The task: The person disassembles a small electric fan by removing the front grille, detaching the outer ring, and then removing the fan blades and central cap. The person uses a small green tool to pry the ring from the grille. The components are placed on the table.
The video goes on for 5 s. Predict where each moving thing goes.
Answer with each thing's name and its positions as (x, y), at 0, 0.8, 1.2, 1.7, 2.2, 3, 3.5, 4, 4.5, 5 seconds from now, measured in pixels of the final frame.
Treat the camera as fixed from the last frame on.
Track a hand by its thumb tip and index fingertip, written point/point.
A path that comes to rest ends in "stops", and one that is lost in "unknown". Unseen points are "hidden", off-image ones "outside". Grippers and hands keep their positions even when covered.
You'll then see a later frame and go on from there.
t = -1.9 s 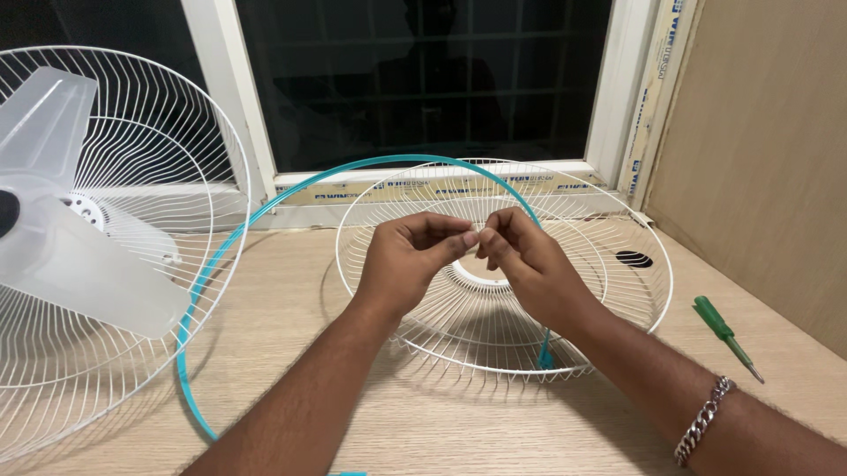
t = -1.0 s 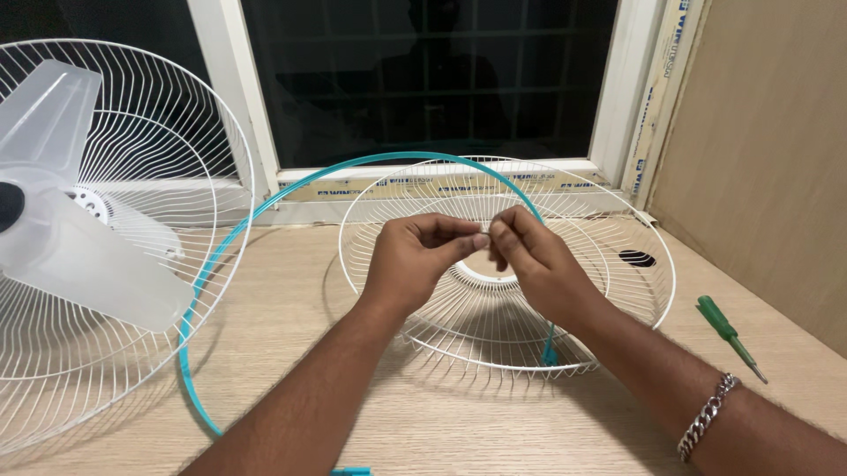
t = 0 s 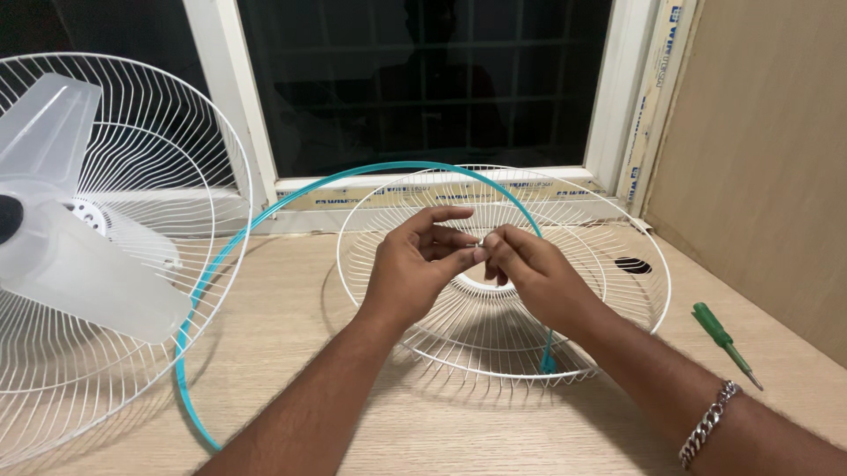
small metal screw: (482, 245) (703, 212) (684, 284) (695, 298) (698, 299) stops
teal plastic ring: (312, 185) (312, 185) (312, 185) (312, 185) (312, 185) (370, 165) (404, 171) (398, 170) (350, 179) (251, 227)
white front wire grille: (495, 276) (495, 276) (495, 276) (495, 276) (495, 276) (495, 276) (495, 276) (495, 276) (468, 287) (442, 267)
teal fan body with rear grille: (93, 235) (93, 235) (93, 235) (93, 235) (93, 235) (93, 235) (93, 235) (93, 235) (93, 235) (69, 235)
translucent three-blade fan propeller: (26, 219) (26, 219) (26, 219) (26, 219) (26, 219) (26, 219) (26, 219) (26, 219) (26, 219) outside
black central cap: (8, 218) hidden hidden hidden hidden hidden hidden hidden hidden outside
left hand: (484, 256)/(472, 218) (534, 316)/(526, 285) (538, 320)/(530, 292) (544, 319)/(517, 285) (360, 244)/(330, 229) (259, 317)/(219, 310) (296, 263)/(306, 261) (417, 312)/(384, 279) (394, 304)/(371, 264) (239, 282)/(203, 225)
right hand: (499, 235)/(490, 268) (705, 216)/(701, 211) (687, 279)/(685, 277) (693, 304)/(693, 294) (570, 250)/(597, 240) (632, 210)/(618, 203) (637, 236)/(624, 240) (600, 255)/(601, 267) (548, 404)/(547, 353) (520, 369)/(543, 344)

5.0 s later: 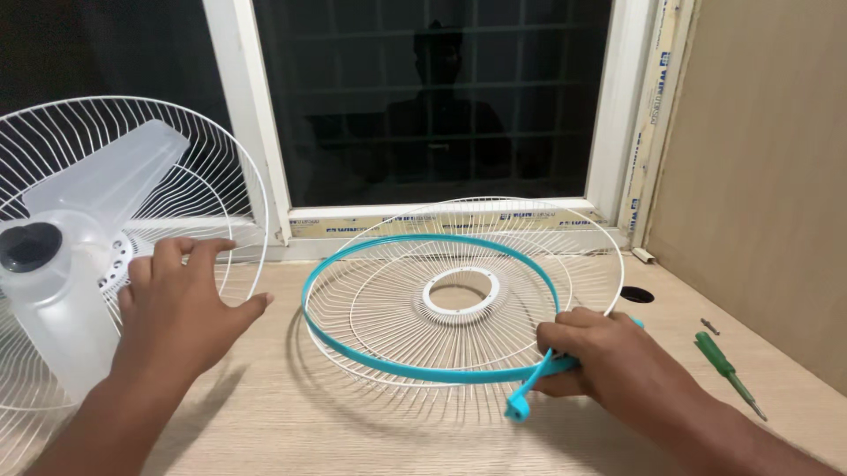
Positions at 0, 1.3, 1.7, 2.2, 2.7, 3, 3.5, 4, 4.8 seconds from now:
teal plastic ring: (331, 260) outside (67, 40) outside outside outside outside (53, 356) (53, 356)
white front wire grille: (461, 292) (449, 20) (435, 87) (259, 125) outside outside (26, 333) (33, 325) (33, 325)
teal fan body with rear grille: (116, 264) (324, 245) (361, 253) stops
translucent three-blade fan propeller: (50, 251) (392, 221) (455, 233) stops
black central cap: (29, 246) (394, 210) (459, 220) stops
left hand: (260, 308)/(228, 254) (573, 329)/(573, 258) (407, 160)/outside (192, 212)/(225, 153) outside outside (31, 410)/(29, 376) (72, 413)/(51, 342) outside
right hand: (531, 390)/(553, 365) (558, 61)/(613, 14) (479, 151)/(519, 94) (290, 174)/(299, 115) (189, 218)/(154, 87) (163, 254)/(187, 203) (179, 263)/(225, 232) (196, 266)/(241, 242) (227, 261)/(270, 245)

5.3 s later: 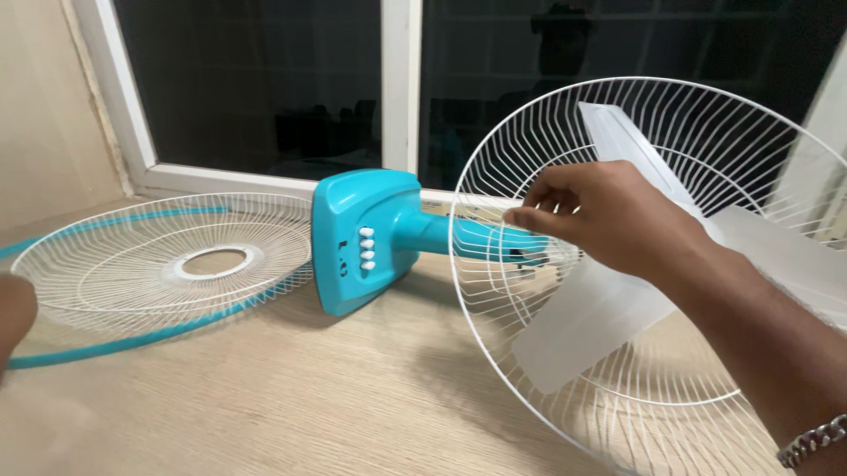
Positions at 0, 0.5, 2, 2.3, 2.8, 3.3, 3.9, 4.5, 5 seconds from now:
translucent three-blade fan propeller: (668, 258) (668, 258) (668, 258) (668, 258) (719, 236) (713, 235) (728, 243) (689, 247) (689, 244)
black central cap: (694, 234) (694, 234) (694, 234) (694, 234) (725, 228) (723, 226) (738, 238) (709, 237) (707, 234)
left hand: (53, 281)/(36, 277) (354, 157)/(343, 142) (548, 196)/(536, 150) (729, 266)/(706, 197) (752, 249)/(687, 218) (769, 244)/(658, 254) (732, 258)/(702, 219) (667, 246)/(621, 198) (654, 255)/(614, 230)
right hand: (507, 222)/(531, 217) (715, 200)/(735, 204) outside (787, 221)/(798, 205) (774, 199)/(829, 193) (704, 351)/(789, 244) (787, 270)/(844, 182) (728, 239)/(704, 202) (700, 261)/(728, 218)

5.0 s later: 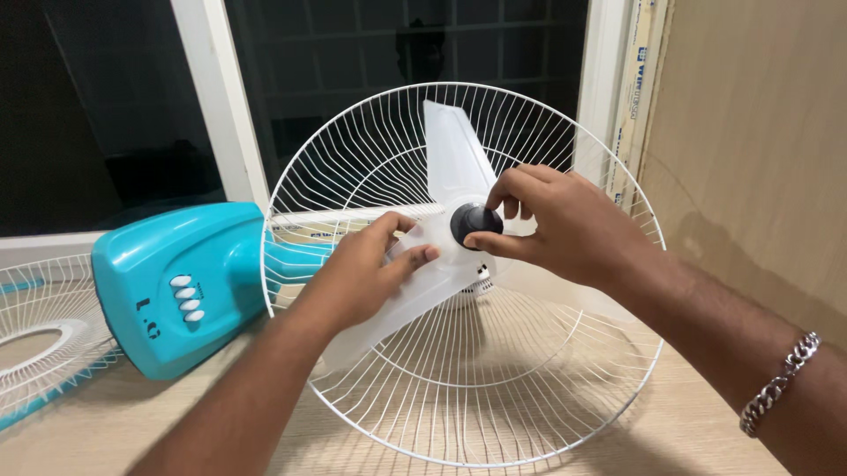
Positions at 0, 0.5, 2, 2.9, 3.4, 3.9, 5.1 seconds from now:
black central cap: (476, 226) (474, 222) (467, 268) hidden hidden hidden (219, 148)
left hand: (439, 253)/(414, 234) (437, 260)/(416, 256) (434, 259)/(410, 254) (440, 270)/(435, 250) (439, 269)/(434, 247) (449, 263)/(441, 241) (215, 139)/(214, 128)
right hand: (476, 251)/(494, 207) (478, 249)/(493, 192) (481, 250)/(506, 184) outside/(464, 471) outside outside/(540, 469) (388, 185)/(428, 187)

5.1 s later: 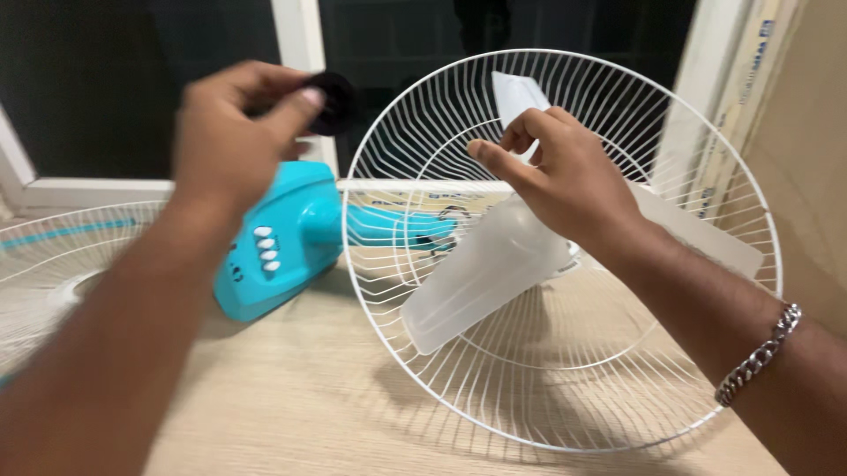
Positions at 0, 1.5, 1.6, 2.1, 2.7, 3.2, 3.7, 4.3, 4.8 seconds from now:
translucent three-blade fan propeller: (536, 225) (536, 225) (536, 225) (550, 209) (552, 206) (562, 183) (454, 87) (230, 96) (140, 145)
black central cap: (327, 103) hidden hidden (91, 315) stops
left hand: (312, 97)/(311, 87) (237, 123)/(231, 106) (315, 107)/(310, 91) (540, 203)/(498, 136) (543, 203)/(522, 206) (556, 182)/(535, 189) (437, 97)/(438, 98) (160, 72)/(215, 100) outside
right hand: (474, 155)/(510, 161) (518, 115)/(557, 110) (552, 113)/(590, 114) (578, 188)/(608, 176) (558, 203)/(577, 220) (569, 181)/(588, 200) (521, 109)/(585, 62) (367, 176)/(370, 205) (294, 161)/(315, 152)

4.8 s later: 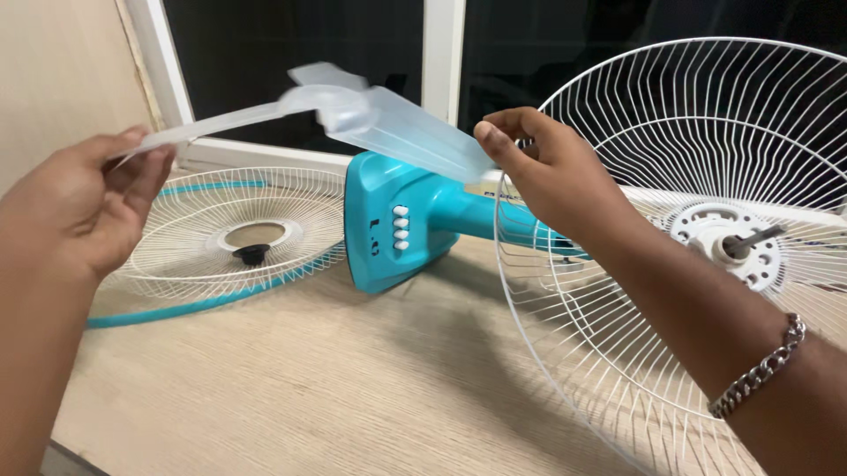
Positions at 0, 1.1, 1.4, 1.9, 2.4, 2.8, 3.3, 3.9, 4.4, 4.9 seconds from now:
teal fan body with rear grille: (576, 243) (576, 243) (576, 243) (568, 240) (574, 252) (569, 258) (567, 262) (565, 262) stops
translucent three-blade fan propeller: (328, 106) (296, 226) stops
left hand: (124, 134)/(140, 143) (301, 154)/(283, 135) (510, 164)/(464, 134) (514, 181)/(507, 171) (684, 246)/(693, 170) (717, 276)/(710, 222) (726, 277)/(705, 221) (721, 274)/(713, 216) (707, 271)/(726, 204) (716, 268)/(713, 200)
right hand: (477, 131)/(485, 126) (635, 132)/(647, 139) (744, 133)/(743, 145) (741, 240)/(726, 219) (738, 219)/(723, 196) (738, 221)/(723, 202) (732, 221)/(723, 197) (734, 214)/(729, 190) (721, 215)/(712, 196) (722, 214)/(712, 199)

